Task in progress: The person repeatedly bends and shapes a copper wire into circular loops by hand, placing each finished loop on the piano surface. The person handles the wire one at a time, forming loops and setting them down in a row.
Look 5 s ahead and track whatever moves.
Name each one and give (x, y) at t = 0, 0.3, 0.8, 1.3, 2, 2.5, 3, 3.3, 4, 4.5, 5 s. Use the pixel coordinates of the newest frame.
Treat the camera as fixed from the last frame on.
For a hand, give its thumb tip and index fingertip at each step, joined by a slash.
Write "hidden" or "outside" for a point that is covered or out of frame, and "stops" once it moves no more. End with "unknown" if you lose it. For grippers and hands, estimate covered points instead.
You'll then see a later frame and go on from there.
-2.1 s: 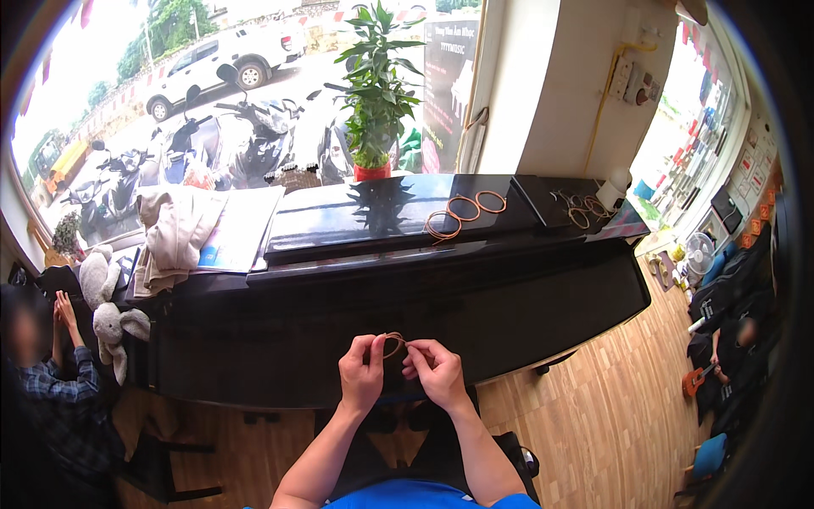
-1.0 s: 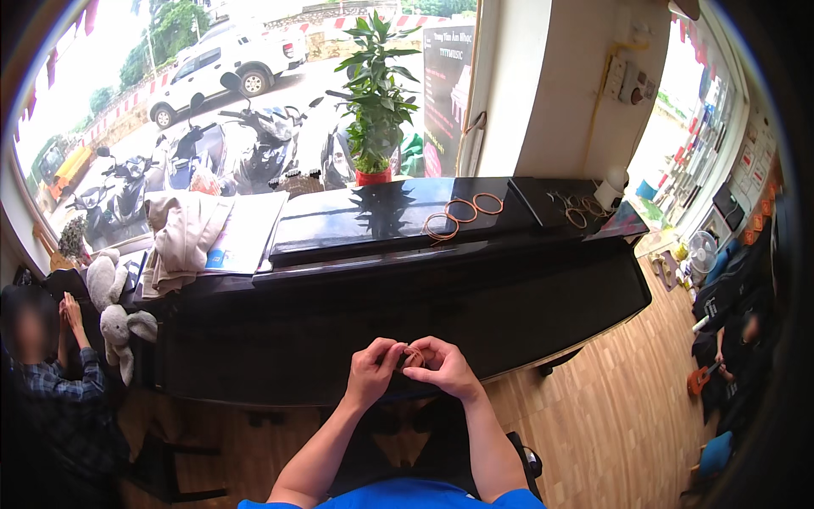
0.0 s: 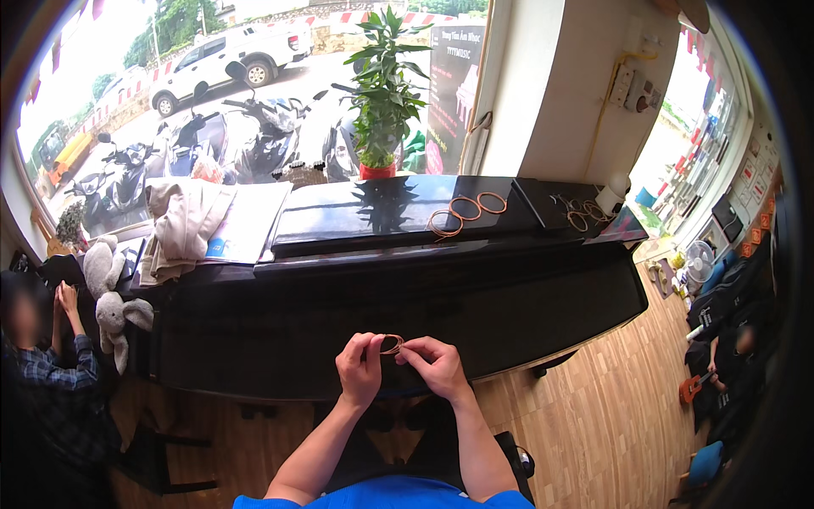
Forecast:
copper wire coil: (390, 345) (390, 340) (401, 347) (391, 350) (393, 347) (408, 339) (420, 337) (403, 335) (407, 339) (407, 339) (400, 337)
left hand: (379, 336)/(377, 338) (378, 330)/(379, 330) (391, 334)/(392, 334) (384, 330)/(387, 330) (386, 327)/(389, 327) (391, 333)/(399, 334) (386, 337)/(395, 336) (383, 333)/(392, 331) (377, 331)/(384, 327) (387, 336)/(389, 324) (388, 341)/(391, 319)
right hand: (405, 354)/(402, 347) (410, 347)/(408, 344) (410, 340)/(408, 334) (400, 352)/(396, 346) (410, 349)/(396, 346) (416, 328)/(407, 326) (436, 330)/(423, 324) (421, 336)/(412, 332) stops

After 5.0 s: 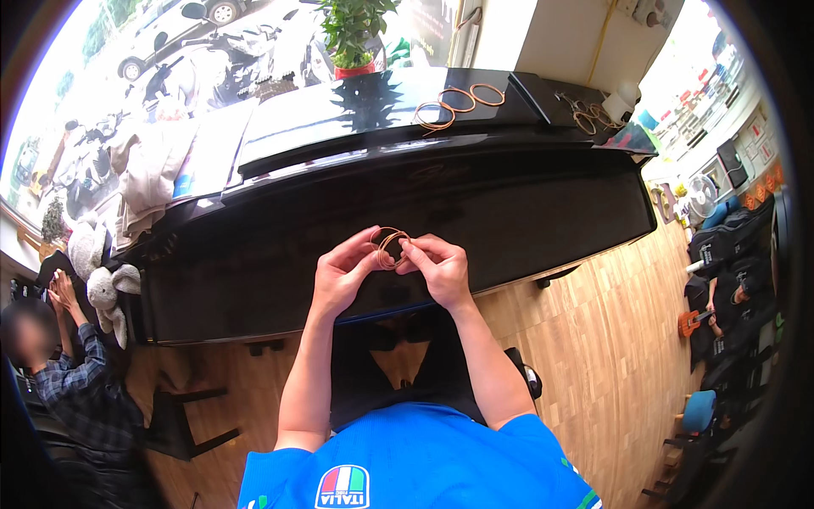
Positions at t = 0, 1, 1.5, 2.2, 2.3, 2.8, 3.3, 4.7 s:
left hand: (379, 255)/(380, 229) (394, 270)/(394, 240) (373, 251)/(372, 239) (397, 266)/(389, 243) (395, 265)/(389, 243) (365, 243)/(382, 230) (375, 241)/(388, 248) (392, 251)/(399, 245)
right hand: (409, 247)/(401, 242) (411, 245)/(405, 242) (413, 243)/(406, 240) (413, 246)/(406, 241) (414, 246)/(407, 241) (412, 248)/(404, 239) (416, 245)/(406, 240) (415, 241)/(428, 225)

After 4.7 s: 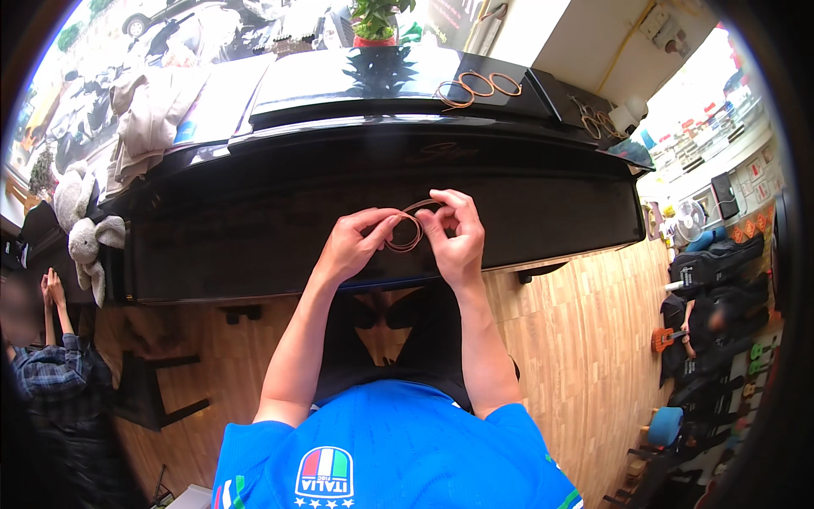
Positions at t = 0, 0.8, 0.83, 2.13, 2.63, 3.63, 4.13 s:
copper wire coil: (402, 230) (398, 222) (398, 222) (396, 219) (392, 225) (397, 209) (403, 208)
left hand: (395, 220)/(402, 215) (383, 213)/(397, 210) (382, 213)/(397, 210) (385, 212)/(394, 217) (382, 209)/(391, 214) (381, 209)/(390, 207) (387, 214)/(392, 210)
right hand: (421, 212)/(436, 197) (416, 211)/(405, 207) (416, 211)/(405, 207) (409, 211)/(416, 196) (409, 221)/(398, 220) (402, 218)/(413, 201) (409, 216)/(416, 200)

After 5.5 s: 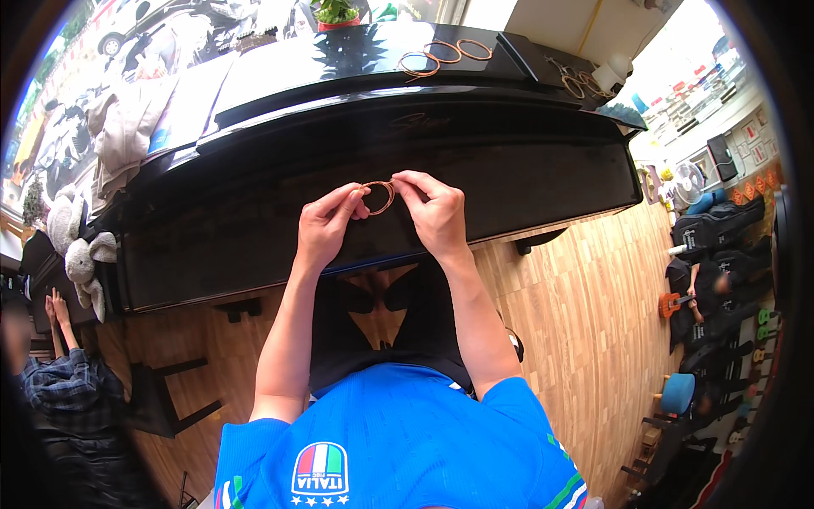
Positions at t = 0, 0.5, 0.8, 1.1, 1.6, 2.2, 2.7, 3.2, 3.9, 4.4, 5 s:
right hand: (401, 183)/(397, 176) (385, 206)/(377, 201) (382, 197)/(377, 200) (389, 187)/(383, 189) (403, 183)/(398, 185) (400, 187)/(396, 189) (396, 189)/(393, 190) (389, 194)/(388, 193) (394, 189)/(390, 188) (399, 186)/(392, 176) (383, 201)/(385, 194)

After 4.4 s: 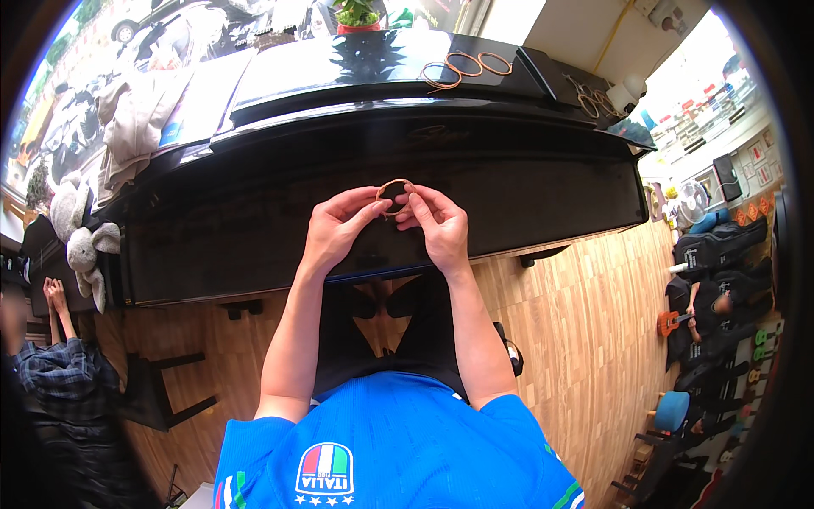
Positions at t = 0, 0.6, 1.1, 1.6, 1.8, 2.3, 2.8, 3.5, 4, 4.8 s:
copper wire coil: (396, 197) (393, 191) (398, 194) (382, 192) (386, 193) (383, 192) (387, 189) (344, 59) stops
copper wire coil with loose end: (441, 75) (441, 75) (441, 75) (441, 75) (441, 75) (441, 75) (441, 75) (441, 75) (441, 75) (410, 64)
left hand: (378, 204)/(381, 188) (378, 209)/(381, 193) (383, 217)/(389, 205) (362, 193)/(364, 182) (368, 200)/(371, 189) (367, 198)/(367, 182) (363, 176)/(368, 165) (327, 35)/(319, 38) (383, 202)/(367, 212) (388, 203)/(373, 214)
right hand: (414, 197)/(407, 186) (397, 210)/(400, 203) (398, 209)/(400, 203) (397, 217)/(397, 215) (398, 216)/(400, 216) (408, 203)/(408, 191) (426, 192)/(417, 182) (422, 192)/(416, 180) (397, 209)/(398, 206) (368, 86)/(411, 57)

